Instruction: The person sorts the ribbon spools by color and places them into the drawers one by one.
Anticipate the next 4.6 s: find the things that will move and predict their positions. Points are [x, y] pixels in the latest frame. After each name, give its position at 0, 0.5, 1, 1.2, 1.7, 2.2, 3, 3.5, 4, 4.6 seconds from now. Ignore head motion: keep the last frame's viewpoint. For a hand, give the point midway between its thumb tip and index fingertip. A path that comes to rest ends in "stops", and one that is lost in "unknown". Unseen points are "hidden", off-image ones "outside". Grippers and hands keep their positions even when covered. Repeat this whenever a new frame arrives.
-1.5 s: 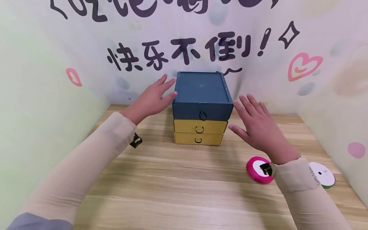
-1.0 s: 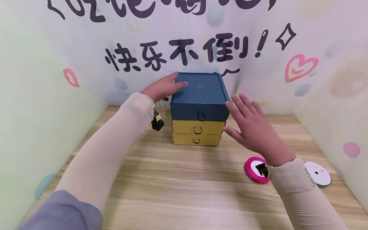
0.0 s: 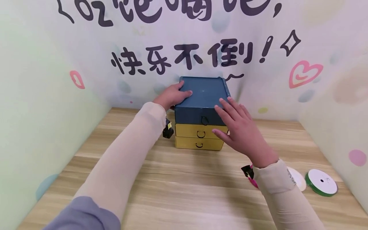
right hand: [214, 120] [206, 121] [204, 123] [204, 124] [211, 125] [213, 119] [197, 123] [197, 125] [196, 128] [196, 133]

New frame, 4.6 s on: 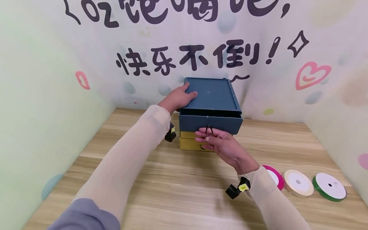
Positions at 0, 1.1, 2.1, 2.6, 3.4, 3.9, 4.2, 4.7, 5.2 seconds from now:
blue plastic drawer: [210, 124] [213, 131] [214, 144] [214, 152] [215, 158] [215, 163] stops
right hand: [201, 134] [203, 144] [203, 158] [202, 166] [203, 172] [202, 177] [202, 178] [203, 184] [215, 199]

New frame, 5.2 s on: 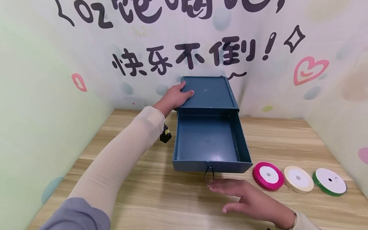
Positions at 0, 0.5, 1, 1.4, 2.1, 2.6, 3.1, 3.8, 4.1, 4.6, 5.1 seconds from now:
green ribbon spool: [329, 181] [329, 181] [329, 181] [329, 181] [329, 181] [329, 181] [329, 181] [326, 180] [325, 178] [322, 167] [310, 160]
right hand: [213, 198] [228, 199] [252, 184] [277, 172] [301, 164] [315, 165] [317, 174] [319, 177] [318, 175] [316, 167] [308, 161]

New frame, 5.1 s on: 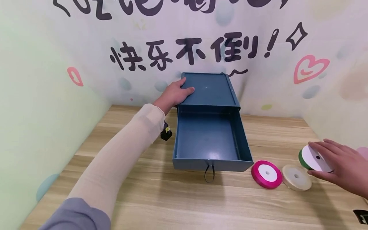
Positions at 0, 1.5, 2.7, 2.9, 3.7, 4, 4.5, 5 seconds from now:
green ribbon spool: [317, 158] [289, 130] [233, 119] [228, 118] [215, 129] [212, 131] [211, 131] hidden
right hand: [307, 159] [281, 135] [226, 124] [221, 124] [208, 133] [205, 134] [204, 135] unknown

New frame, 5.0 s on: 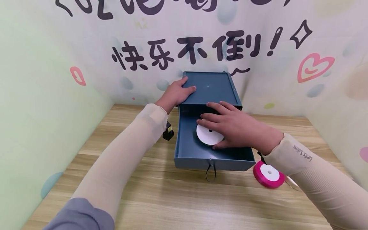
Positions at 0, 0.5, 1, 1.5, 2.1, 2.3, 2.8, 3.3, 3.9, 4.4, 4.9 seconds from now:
blue plastic drawer: [214, 162] [214, 162] [214, 162] [214, 162] [214, 162] [214, 162] [214, 162] [214, 162] [213, 158] [212, 150] [210, 140]

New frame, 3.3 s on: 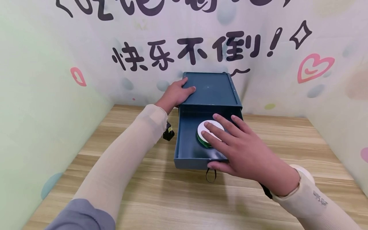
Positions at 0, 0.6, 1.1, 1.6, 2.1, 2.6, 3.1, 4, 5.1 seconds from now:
blue plastic drawer: [214, 163] [213, 158] [212, 150] [210, 140] [209, 131] [208, 123] [207, 118] [208, 115] [209, 113]
right hand: [205, 149] [204, 141] [204, 132] [204, 124] [204, 116] [205, 109] [205, 103] [206, 99] [207, 98]

